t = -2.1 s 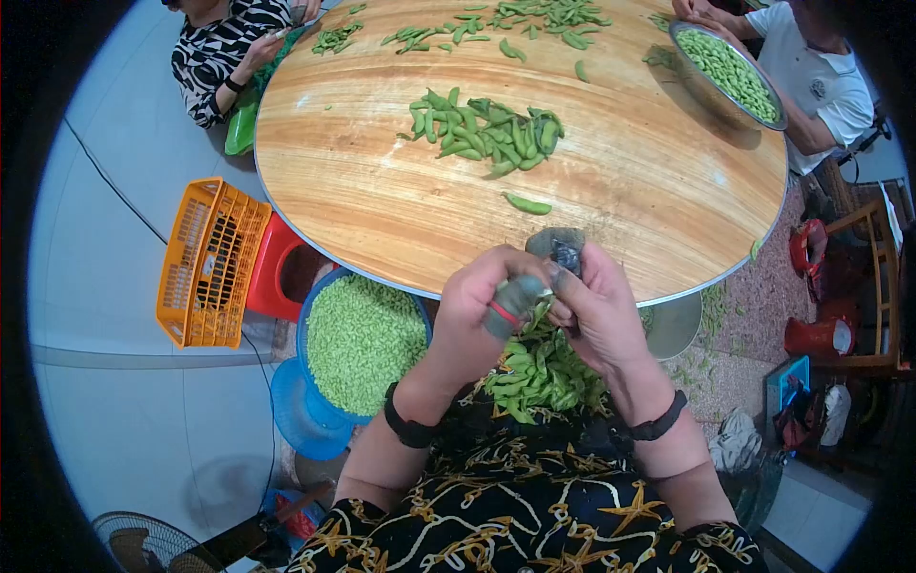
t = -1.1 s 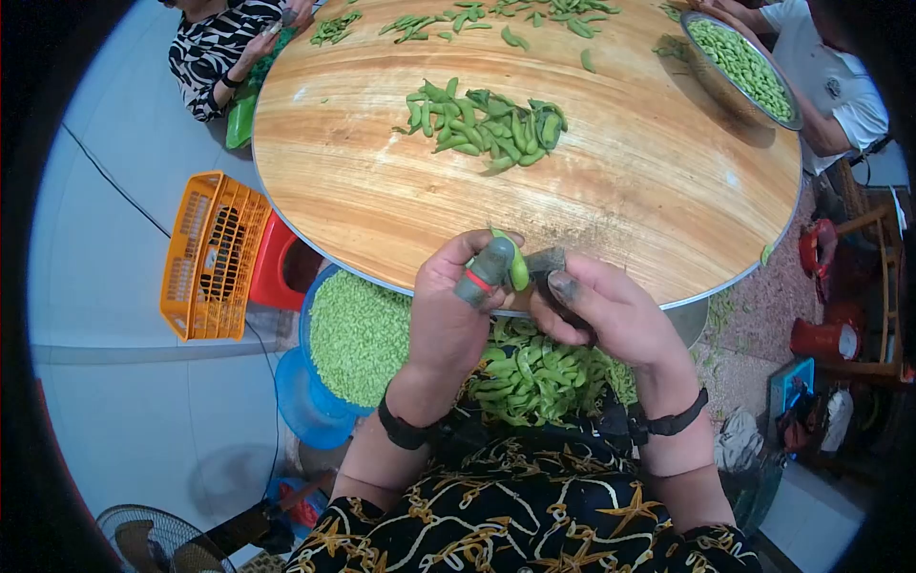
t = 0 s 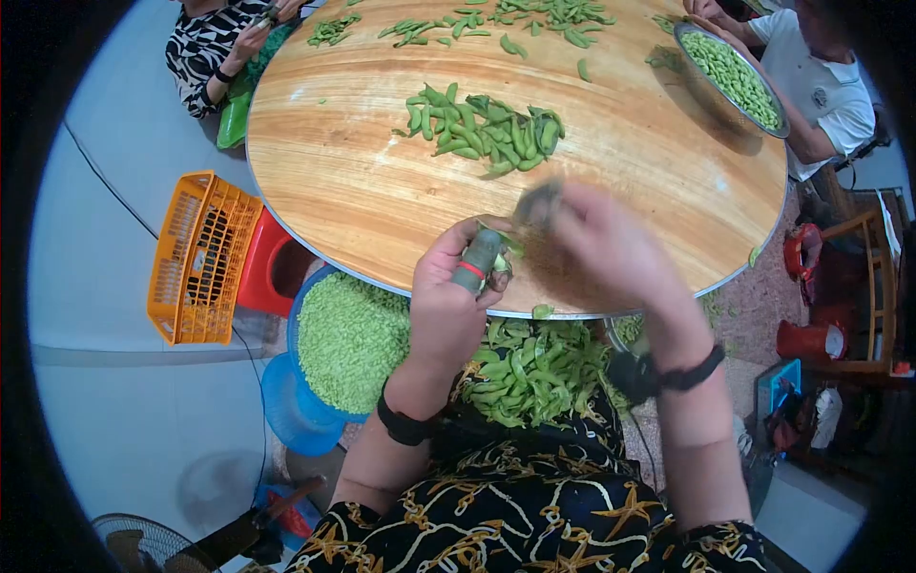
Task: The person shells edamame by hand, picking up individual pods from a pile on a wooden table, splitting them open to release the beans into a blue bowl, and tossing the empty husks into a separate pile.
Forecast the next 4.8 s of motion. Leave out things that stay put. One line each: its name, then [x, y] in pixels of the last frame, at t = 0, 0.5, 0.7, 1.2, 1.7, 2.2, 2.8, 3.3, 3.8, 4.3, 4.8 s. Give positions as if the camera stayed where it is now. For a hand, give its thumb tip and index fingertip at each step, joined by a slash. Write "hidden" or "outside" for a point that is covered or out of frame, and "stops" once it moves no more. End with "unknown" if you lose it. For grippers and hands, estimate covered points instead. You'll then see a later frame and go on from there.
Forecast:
green edamame pod: [504, 241] [529, 301] hidden hidden hidden hidden hidden hidden hidden hidden hidden
green edamame pod: hidden [561, 198] [569, 191] [564, 213] [536, 226] [550, 237] [555, 273] [558, 301] [542, 269] hidden hidden
handful of shelled beans: [498, 264] [493, 269] [491, 271] [486, 277] hidden hidden hidden hidden [503, 285] hidden hidden
small dark knife: hidden [588, 178] [610, 178] [599, 206] [585, 241] [606, 255] [598, 318] [606, 286] [613, 258] hidden hidden
left hand: [491, 248]/[498, 224] [512, 283]/[540, 257] [520, 276]/[537, 253] [520, 276]/[527, 252] [521, 252]/[534, 234] [542, 254]/[551, 239] [544, 263]/[550, 252] [544, 287]/[554, 277] [547, 282]/[542, 251] [508, 319]/[514, 295] [333, 326]/[335, 317]
right hand: [543, 212]/[536, 208] [576, 192]/[572, 184] [602, 192]/[602, 191] [586, 222]/[610, 226] [555, 246]/[563, 249] [573, 259]/[574, 257] [590, 288]/[576, 313] [570, 298]/[561, 316] [585, 247]/[579, 246] [527, 291]/[536, 285] [530, 380]/[513, 369]

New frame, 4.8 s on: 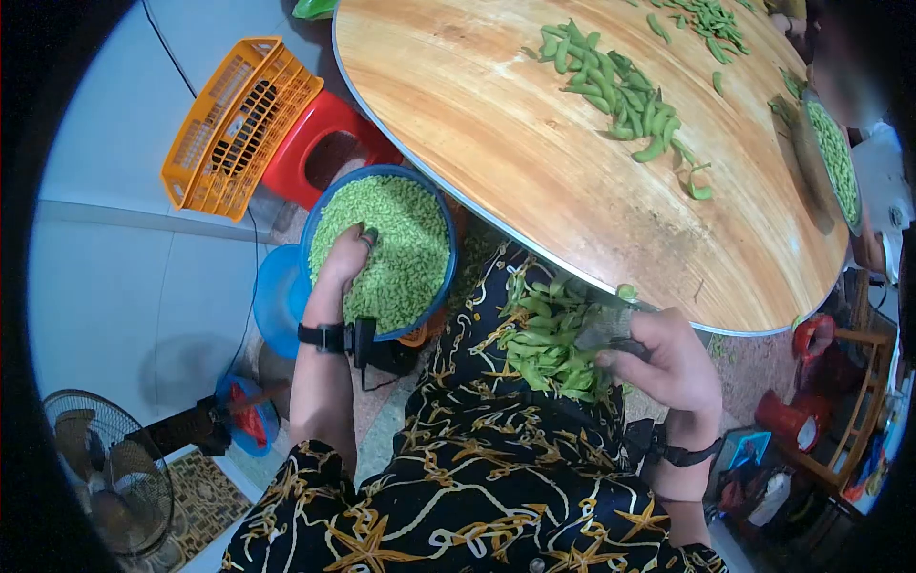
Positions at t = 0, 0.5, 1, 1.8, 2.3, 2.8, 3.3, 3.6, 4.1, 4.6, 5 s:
edamame pods on a stem: [694, 183] [694, 186] [683, 244] [684, 258] [673, 251] [666, 247] [663, 243] [661, 223] [661, 234] [673, 251] [688, 222]
small dark knife: hidden hidden hidden [708, 324] [708, 310] [700, 304] [698, 305] [688, 300] [691, 291] hidden hidden
left hand: [369, 231]/[373, 221] [576, 273]/[577, 268] [700, 244]/[706, 237] [698, 245]/[708, 261] [687, 237]/[693, 244] [675, 236]/[677, 242] [676, 245]/[671, 250] [677, 248]/[677, 248] [678, 227]/[678, 237] [686, 220]/[690, 246] [681, 237]/[687, 222]
right hand: [606, 362]/[592, 344] [706, 202]/[716, 192] [722, 244]/[693, 263] [715, 280]/[698, 277] [714, 273]/[691, 293] [706, 266]/[681, 277] [708, 269]/[680, 291] [692, 265]/[670, 279] [700, 258]/[672, 261] [694, 261]/[662, 247] [696, 239]/[679, 239]

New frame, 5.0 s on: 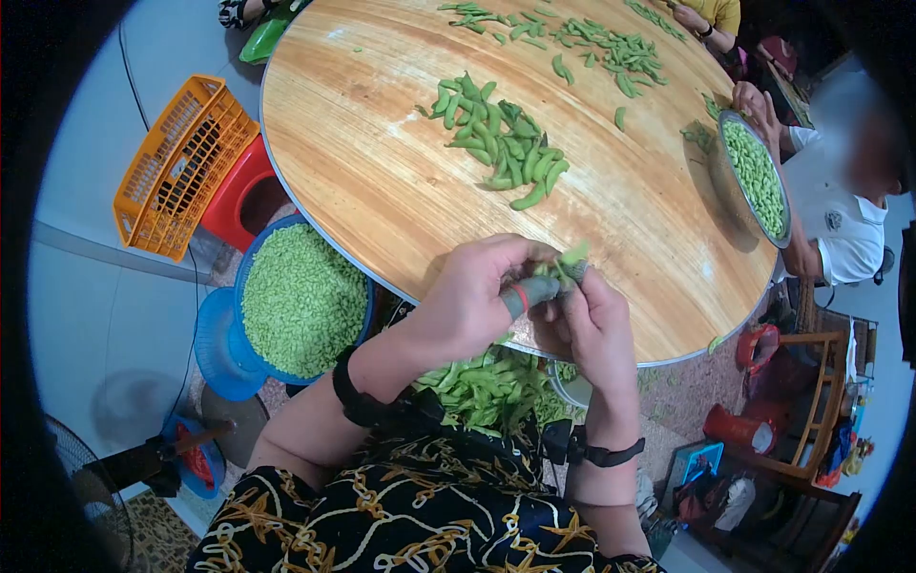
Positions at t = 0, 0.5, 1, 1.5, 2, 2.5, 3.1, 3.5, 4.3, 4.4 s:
edamame pods on a stem: [564, 264] [567, 251] [542, 301] [553, 286] [518, 279] [523, 282] [529, 268] [522, 270] [544, 263] [541, 257]
small dark knife: hidden hidden hidden [597, 305] [549, 344] [542, 343] [574, 296] [564, 299] [592, 266] [590, 262]
left hand: [546, 281]/[553, 266] [522, 280]/[554, 241] [536, 277]/[538, 233] [519, 261]/[537, 243] [522, 284]/[524, 275] [524, 281]/[530, 284] [537, 283]/[537, 260] [524, 282]/[533, 268] [545, 321]/[555, 306] [546, 310]/[553, 292]
right hand: [566, 281]/[550, 282] [537, 286]/[549, 294] [557, 277]/[562, 269] [565, 292]/[574, 280] [549, 312]/[530, 329] [542, 300]/[517, 293] [553, 285]/[543, 292] [551, 288]/[555, 293] [572, 266]/[564, 279] [565, 263]/[556, 280]

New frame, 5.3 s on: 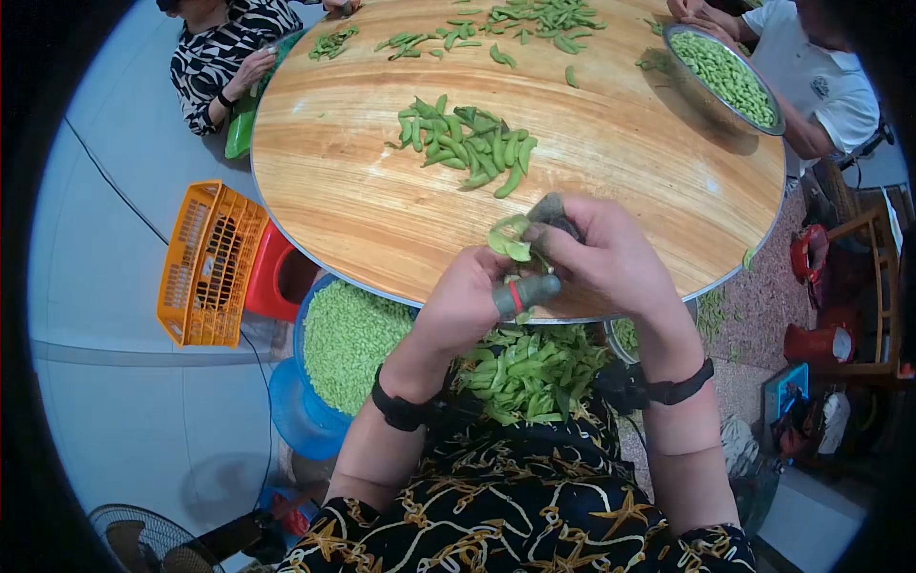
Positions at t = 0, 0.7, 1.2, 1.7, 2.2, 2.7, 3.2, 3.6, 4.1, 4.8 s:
edamame pods on a stem: [511, 239] [494, 225] [511, 224] [536, 235] [511, 277] hidden hidden hidden hidden hidden
green edamame pod: hidden hidden hidden hidden hidden hidden hidden [561, 244] [517, 275] [491, 303]
small dark knife: [564, 229] [558, 308] [554, 287] [551, 267] [555, 214] [557, 169] [539, 159] hidden hidden [551, 280]
left hand: [556, 286]/[555, 265] [518, 254]/[509, 262] [521, 280]/[518, 265] [510, 302]/[497, 234] [460, 310]/[465, 277] [335, 360]/[333, 350] [456, 181]/[444, 149] [558, 239]/[569, 227] [527, 275]/[521, 275] [496, 316]/[497, 274]
right hand: [536, 235]/[530, 239] [542, 270]/[527, 294] [542, 275]/[534, 292] [517, 281]/[521, 280] [496, 280]/[495, 278] [544, 185]/[535, 171] [545, 175]/[547, 158] [567, 235]/[557, 247] [549, 297]/[543, 326] [526, 288]/[522, 275]

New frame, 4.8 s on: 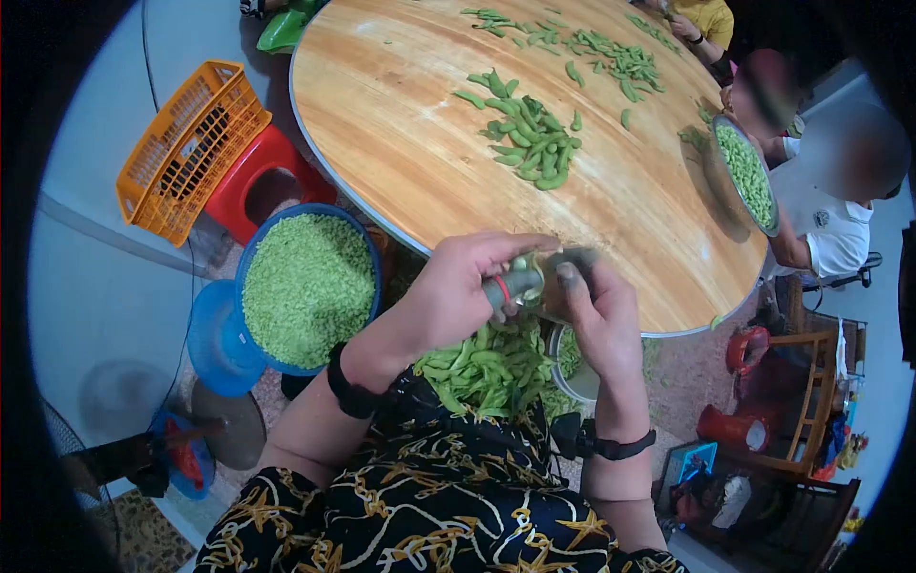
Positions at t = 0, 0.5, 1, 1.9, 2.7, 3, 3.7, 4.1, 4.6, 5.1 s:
green edamame pod: hidden hidden hidden hidden hidden hidden hidden hidden [547, 190] [543, 246]
handful of shelled beans: hidden hidden [461, 207] hidden [525, 251] [516, 239] [495, 211] [483, 195] [500, 208] [498, 231]
small dark knife: [582, 275] [572, 245] [579, 213] [583, 294] [595, 274] hidden hidden hidden [579, 210] [575, 295]
left hand: [535, 288]/[542, 251] [508, 266]/[533, 237] [491, 221]/[505, 214] [555, 221]/[553, 222] [563, 264]/[564, 234] [544, 257]/[559, 220] [530, 234]/[547, 217] [502, 204]/[509, 182] [527, 210]/[533, 180] [539, 237]/[544, 225]
right hand: [559, 274]/[554, 263] [542, 240]/[544, 222] [554, 214]/[567, 216] [580, 258]/[560, 287] [573, 266]/[565, 270] [582, 241]/[568, 250] [564, 206]/[557, 201] [569, 227]/[553, 242] [565, 211]/[581, 206] [573, 263]/[555, 288]

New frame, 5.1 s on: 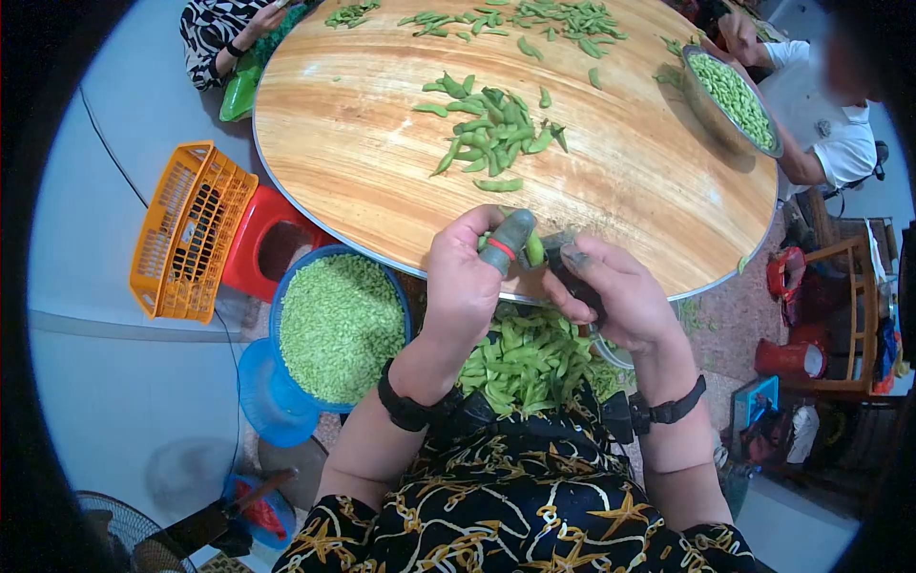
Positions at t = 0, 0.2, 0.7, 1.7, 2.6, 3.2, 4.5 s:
green edamame pod: [498, 185] [498, 185] [498, 185] [508, 228] [528, 239] [546, 246] hidden
handful of shelled beans: [484, 242] [492, 248] [510, 265] [478, 247] [505, 256] [505, 268] [469, 239]
small dark knife: [577, 286] [583, 292] [575, 276] [558, 245] [573, 249] [583, 252] [571, 154]
left hand: [526, 236]/[528, 223] [532, 230]/[529, 244] [551, 266]/[548, 245] [510, 237]/[517, 227] [548, 256]/[539, 232] [541, 272]/[550, 228] [510, 238]/[511, 214]
right hand: [567, 254]/[555, 284] [574, 260]/[560, 288] [556, 271]/[547, 283] [537, 246]/[531, 258] [558, 256]/[546, 265] [553, 255]/[552, 251] [567, 166]/[580, 160]

